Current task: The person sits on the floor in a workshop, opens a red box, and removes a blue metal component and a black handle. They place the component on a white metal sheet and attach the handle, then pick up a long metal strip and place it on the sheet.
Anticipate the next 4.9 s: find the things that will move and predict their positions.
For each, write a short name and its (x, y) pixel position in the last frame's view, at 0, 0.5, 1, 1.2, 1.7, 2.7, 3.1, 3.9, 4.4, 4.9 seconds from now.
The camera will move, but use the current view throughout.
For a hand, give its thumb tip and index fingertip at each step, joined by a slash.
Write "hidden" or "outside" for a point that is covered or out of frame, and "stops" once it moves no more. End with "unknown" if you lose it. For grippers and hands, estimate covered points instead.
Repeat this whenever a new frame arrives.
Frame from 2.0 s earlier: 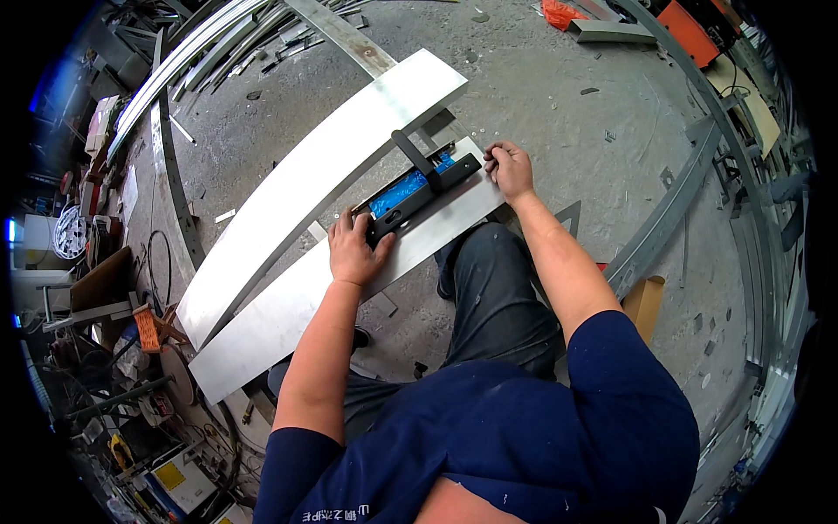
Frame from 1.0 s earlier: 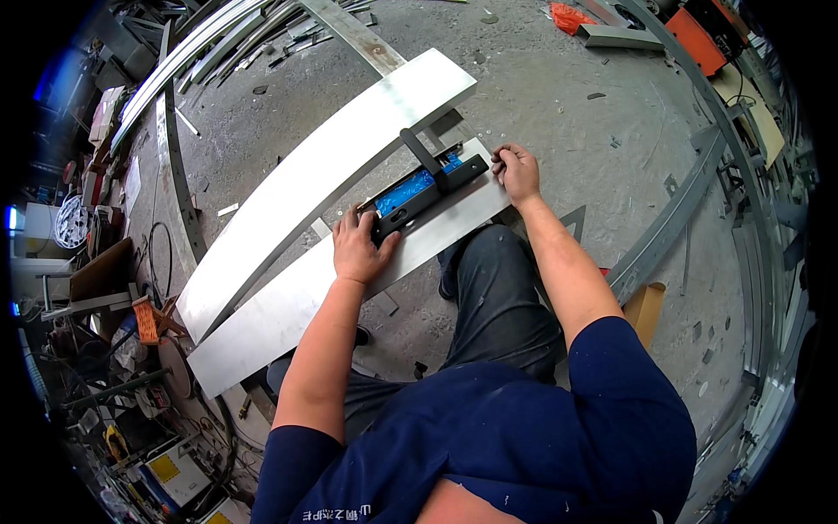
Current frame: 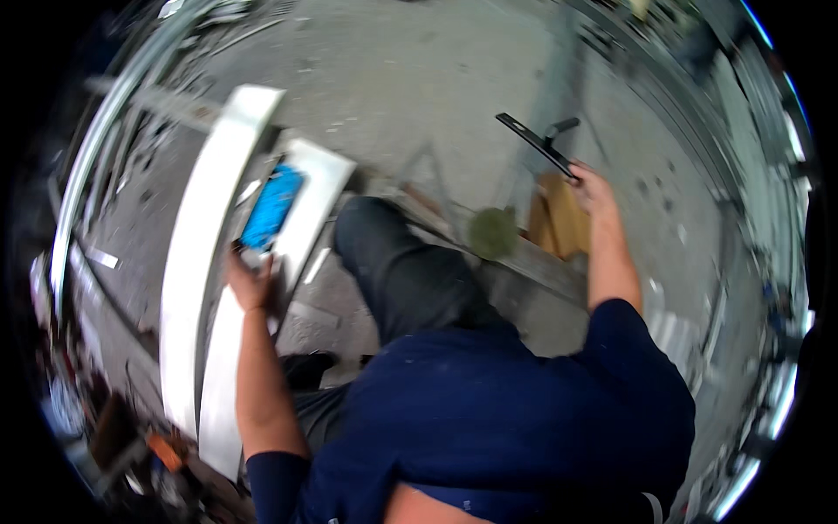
black door handle with backplate: (540, 144) (580, 226) (550, 215) (544, 224) hidden hidden hidden hidden hidden hidden
left hand: (270, 256)/(230, 242) (252, 275)/(214, 262) (246, 332)/(209, 328) (255, 331)/(220, 323) (273, 425)/(272, 433) (342, 480)/(339, 489) (326, 422)/(318, 430) (341, 487)/(358, 487) outside/(410, 522) outside
right hand: (571, 166)/(568, 160) (585, 233)/(584, 230) (560, 222)/(558, 222) (570, 186)/(567, 186) (426, 153)/(424, 148) (337, 217)/(327, 209) (385, 269)/(365, 266) (286, 360)/(295, 316) (249, 375)/(260, 353) (262, 476)/(264, 455)

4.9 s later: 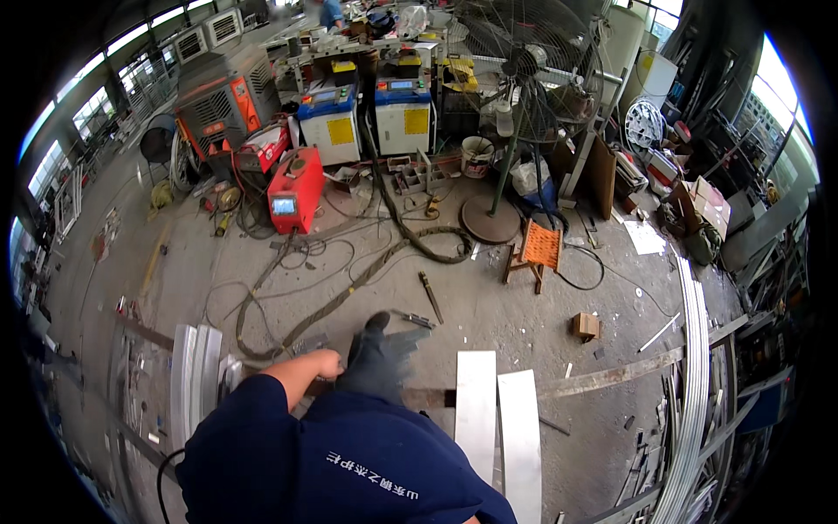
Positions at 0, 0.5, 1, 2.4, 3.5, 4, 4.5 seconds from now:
red tape measure: hidden (287, 158) (287, 158) (276, 168) hidden (306, 233) hidden
left hand: (338, 372)/(332, 369) (299, 291)/(294, 297) (283, 295)/(280, 304) (287, 199)/(285, 193) (278, 217)/(277, 215) (309, 251)/(308, 247) (346, 286)/(346, 288)
right hand: (429, 447)/(434, 444) (420, 336)/(429, 342) (383, 268)/(394, 278) (312, 225)/(317, 236) (243, 277)/(238, 284) (256, 314)/(252, 315) (292, 347)/(288, 354)

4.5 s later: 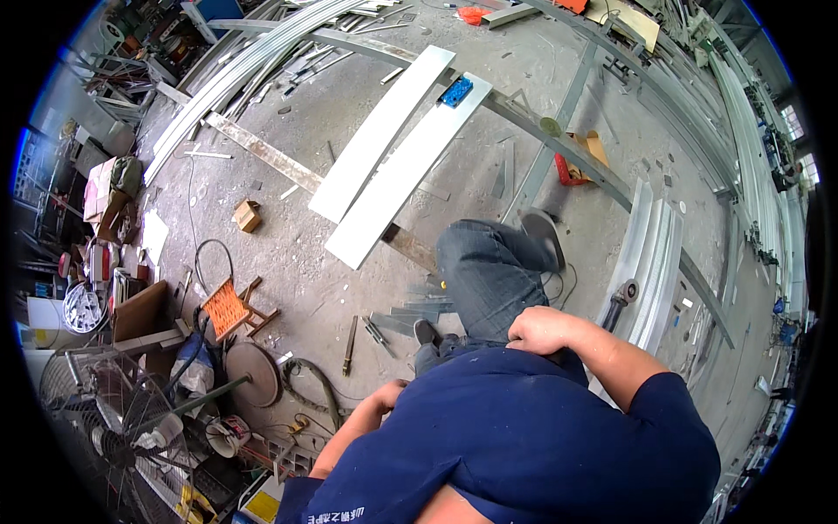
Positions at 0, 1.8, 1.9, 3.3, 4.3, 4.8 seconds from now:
red tape measure: hidden (436, 170) (439, 172) (493, 138) (477, 86) (468, 84)
left hand: (418, 393)/(419, 392) (467, 196)/(456, 192) (466, 197)/(455, 193) (481, 163)/(482, 167) (378, 206)/(378, 207) (376, 196)/(378, 194)
right hand: (511, 349)/(519, 344) (499, 139)/(492, 138) (497, 140)/(490, 138) (493, 165)/(477, 168) (475, 91)/(478, 91) (464, 91)/(466, 91)

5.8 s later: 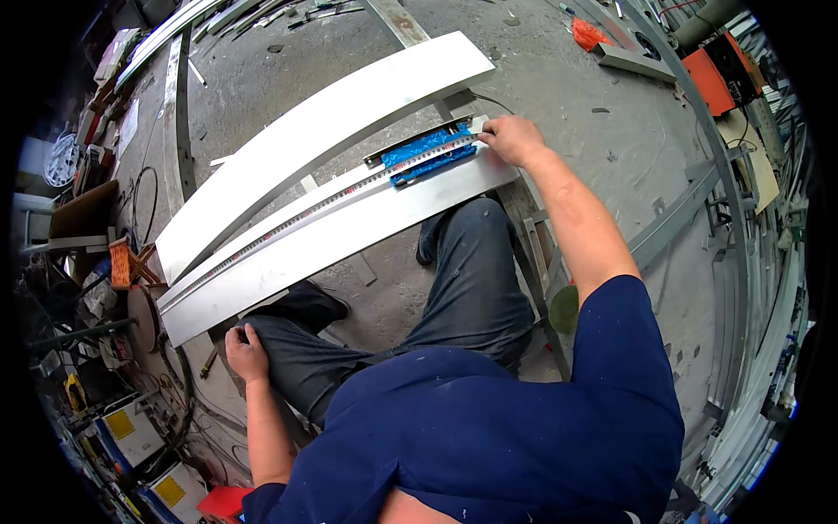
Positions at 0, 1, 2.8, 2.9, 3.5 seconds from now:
left hand: (246, 325)/(244, 334) (417, 184)/(396, 153) stops

